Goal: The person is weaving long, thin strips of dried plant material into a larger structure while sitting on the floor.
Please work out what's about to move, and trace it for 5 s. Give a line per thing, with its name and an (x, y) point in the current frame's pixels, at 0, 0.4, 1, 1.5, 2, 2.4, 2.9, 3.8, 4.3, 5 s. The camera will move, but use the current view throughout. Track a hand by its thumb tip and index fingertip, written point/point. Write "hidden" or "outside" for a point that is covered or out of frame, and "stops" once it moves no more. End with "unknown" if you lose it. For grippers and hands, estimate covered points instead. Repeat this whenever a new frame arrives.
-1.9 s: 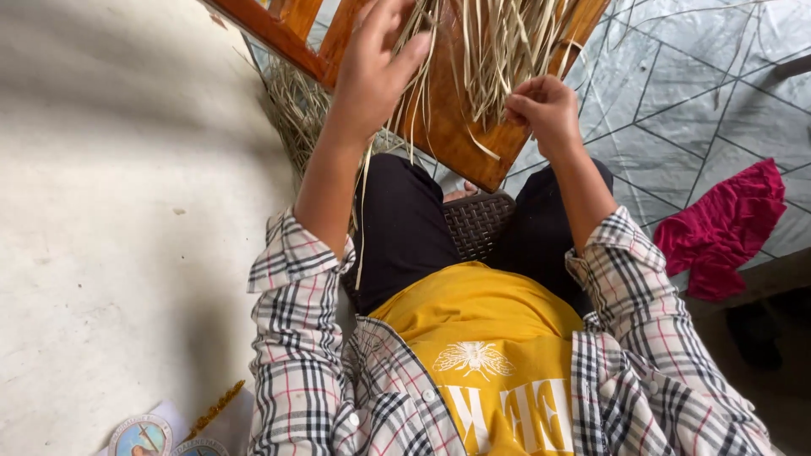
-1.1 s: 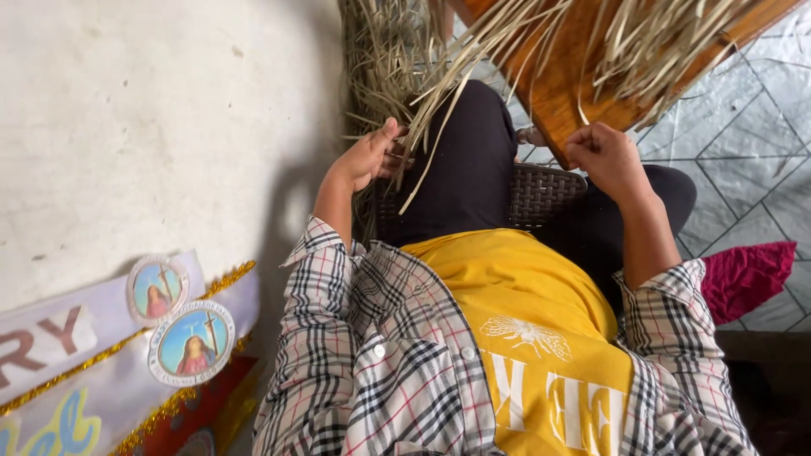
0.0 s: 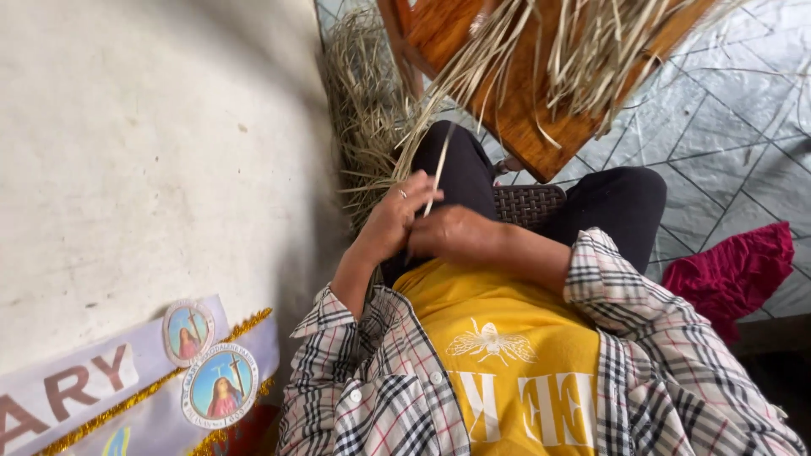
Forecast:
dried leaf strip: (441, 162) (476, 180) (555, 163) (535, 173) (508, 207) (447, 177) (461, 204) (439, 192) (615, 63) hidden
left hand: (406, 209)/(437, 190) (430, 205)/(433, 195) (482, 199)/(481, 213) (455, 200)/(453, 218) (469, 204)/(465, 214) (316, 155)/(316, 160) (438, 139)/(458, 134) (318, 90)/(329, 85) outside (394, 225)/(396, 235)
right hand: (424, 244)/(421, 253) outside (503, 194)/(494, 189) (618, 153)/(617, 150) (521, 208)/(519, 212) (571, 211)/(571, 217) (505, 262)/(503, 263) (561, 274)/(556, 269) (606, 113)/(606, 111) (573, 104)/(589, 105)

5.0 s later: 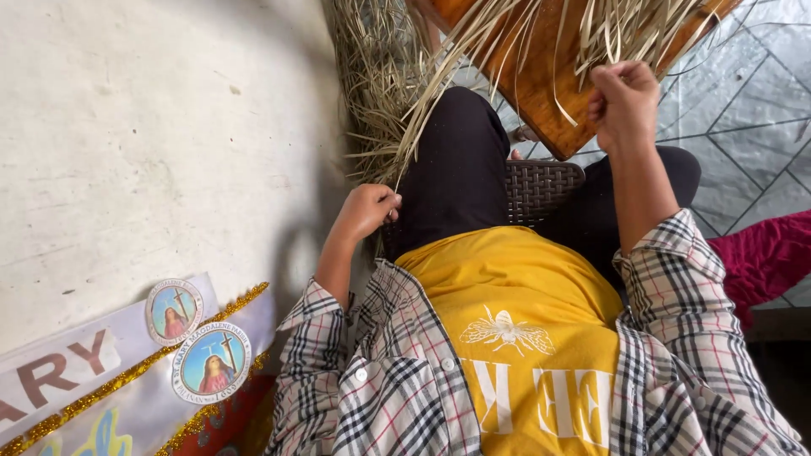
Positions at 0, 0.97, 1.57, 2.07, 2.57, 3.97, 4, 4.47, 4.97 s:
dried leaf strip: (412, 146) (600, 144) (566, 164) (497, 147) (529, 139) (438, 157) (435, 157) (436, 149) (605, 28)
left hand: (395, 200)/(397, 211) (446, 184)/(454, 174) (473, 190)/(476, 194) (380, 174)/(387, 173) (419, 155)/(429, 154) (355, 61)/(369, 44) (350, 60)/(364, 42) (322, 48)/(338, 33) outside
right hand: (596, 72)/(614, 74) outside (491, 186)/(491, 186) (600, 127)/(598, 128) (708, 133)/(700, 112) (545, 246)/(540, 247) (547, 246)/(541, 247) (559, 242)/(548, 236) (613, 97)/(612, 94)

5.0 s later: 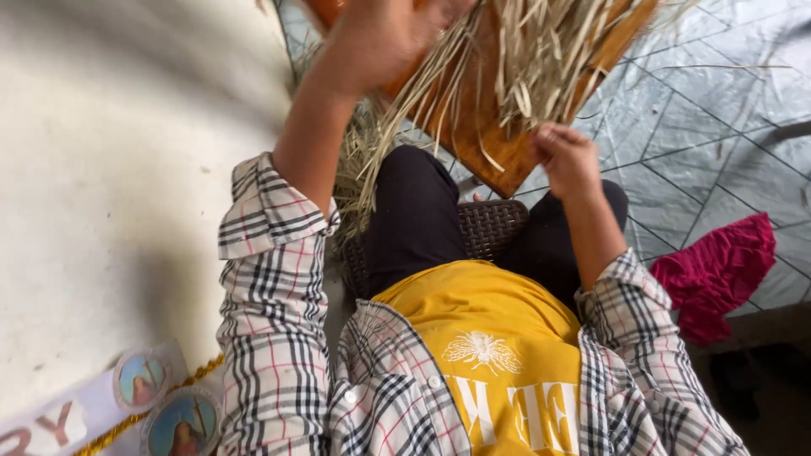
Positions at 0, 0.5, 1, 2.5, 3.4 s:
dried leaf strip: hidden hidden (418, 183) (468, 204) (447, 200)
left hand: outside (353, 208)/(354, 204) (375, 251)/(382, 260) (425, 235)/(422, 239) (376, 196)/(376, 198)
right hand: (544, 133)/(543, 130) (553, 95)/(562, 101) (416, 222)/(396, 197) (517, 176)/(514, 175) (519, 212)/(521, 215)

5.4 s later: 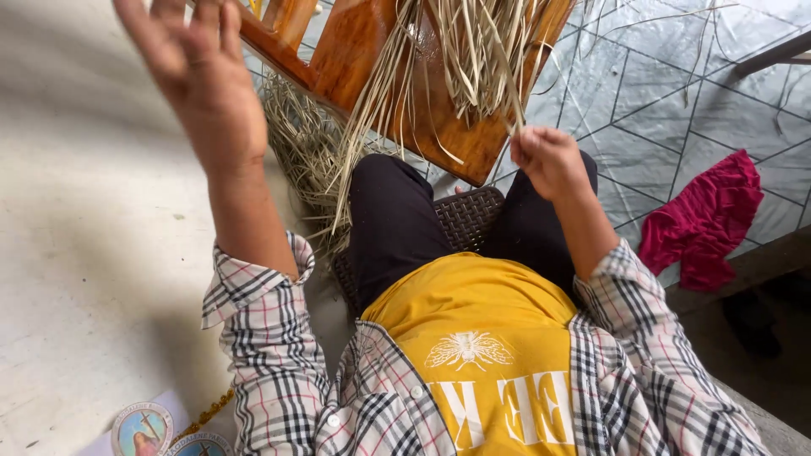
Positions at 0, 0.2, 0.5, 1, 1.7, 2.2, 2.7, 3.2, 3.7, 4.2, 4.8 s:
dried leaf strip: hidden hidden hidden hidden hidden (377, 159) (381, 175) (461, 190) (435, 207) (442, 223) (500, 199)
bunch of long dried leaf strips: (380, 82) (380, 82) (380, 82) (380, 82) (377, 106) (387, 106) (400, 77) (396, 70) stops
left hand: (200, 35)/outside (302, 76)/(252, 14) (296, 154)/(302, 161) (307, 178)/(361, 178) (365, 195)/(363, 203) (376, 192)/(371, 205) (385, 190)/(377, 194) (393, 267)/(393, 248) (414, 212)/(414, 206) (417, 233)/(425, 225) (418, 239)/(421, 237)
right hand: (524, 138)/(521, 137) (518, 94)/(513, 95) (516, 98)/(521, 96) (522, 108)/(529, 107) (446, 187)/(447, 179) (375, 228)/(373, 214) (361, 266)/(365, 262) (688, 76)/(687, 85) (452, 196)/(444, 185) (432, 229)/(437, 232) (436, 230)/(434, 230)

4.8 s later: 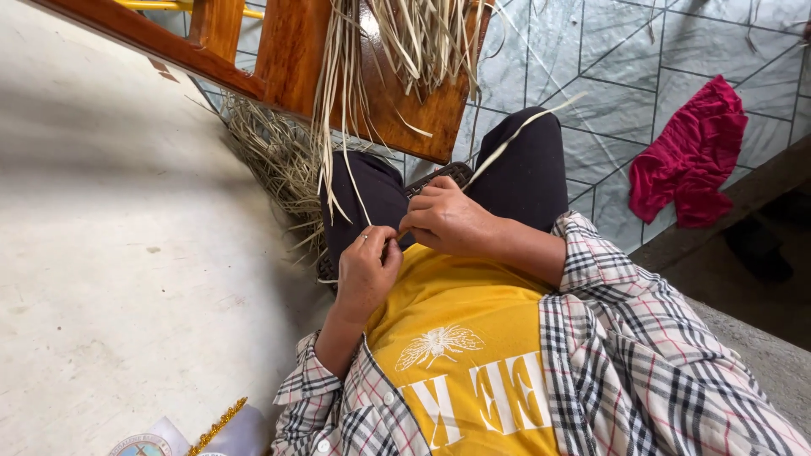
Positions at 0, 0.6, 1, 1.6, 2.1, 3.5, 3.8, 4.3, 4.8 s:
dried leaf strip: (466, 185) (401, 170) (397, 184) (392, 200) (386, 173) (350, 185) (434, 35) hidden hidden
dried leaf strip: hidden hidden hidden hidden hidden hidden hidden (369, 163) (371, 199)
left hand: (392, 240)/(395, 238) (286, 249)/(288, 243) (352, 211)/(352, 208) (349, 212)/(346, 215) (313, 227)/(314, 224) (160, 148)/(179, 146) (254, 25)/outside (330, 129)/(329, 120) (347, 192)/(374, 189)
right hand: (409, 228)/(407, 228) (511, 100)/(507, 105) (452, 142)/(449, 143) (439, 189)/(442, 192) (486, 151)/(482, 151) (471, 193)/(471, 189) (461, 83)/(457, 82) (458, 67)/(472, 64) (395, 208)/(402, 220)

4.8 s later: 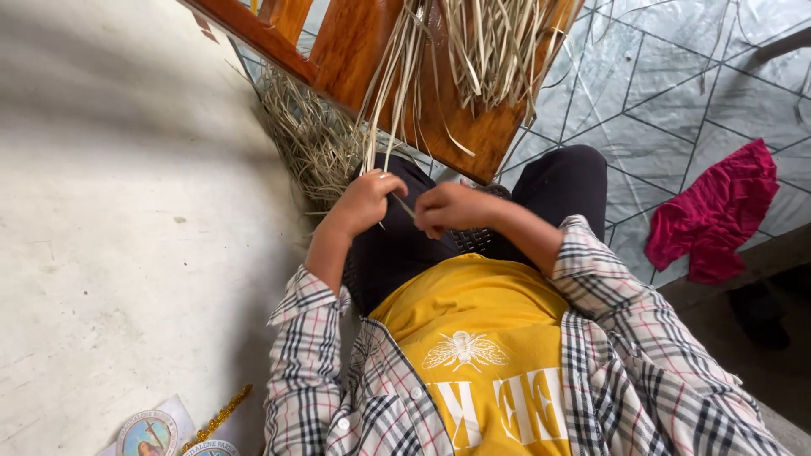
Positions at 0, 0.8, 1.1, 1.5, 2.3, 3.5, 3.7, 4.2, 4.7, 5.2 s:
dried leaf strip: (400, 200) (518, 177) (515, 167) (459, 152) (431, 185) (402, 205) (396, 204) (391, 162) (475, 46) hidden
left hand: (378, 189)/(405, 191) (431, 194)/(439, 186) (428, 212)/(427, 209) (331, 194)/(333, 199) (376, 190)/(370, 195) (305, 136)/(319, 129) (287, 136)/(301, 128) (264, 86)/(272, 81) (357, 88)/(350, 68) (382, 201)/(368, 208)
right hand: (423, 214)/(429, 228) (450, 197)/(447, 185) (460, 184)/(461, 185) (575, 122)/(572, 120) (488, 190)/(490, 191) (477, 257)/(477, 255) (488, 251)/(484, 250) (506, 208)/(502, 201) (493, 86)/(491, 82) (461, 118)/(465, 109)

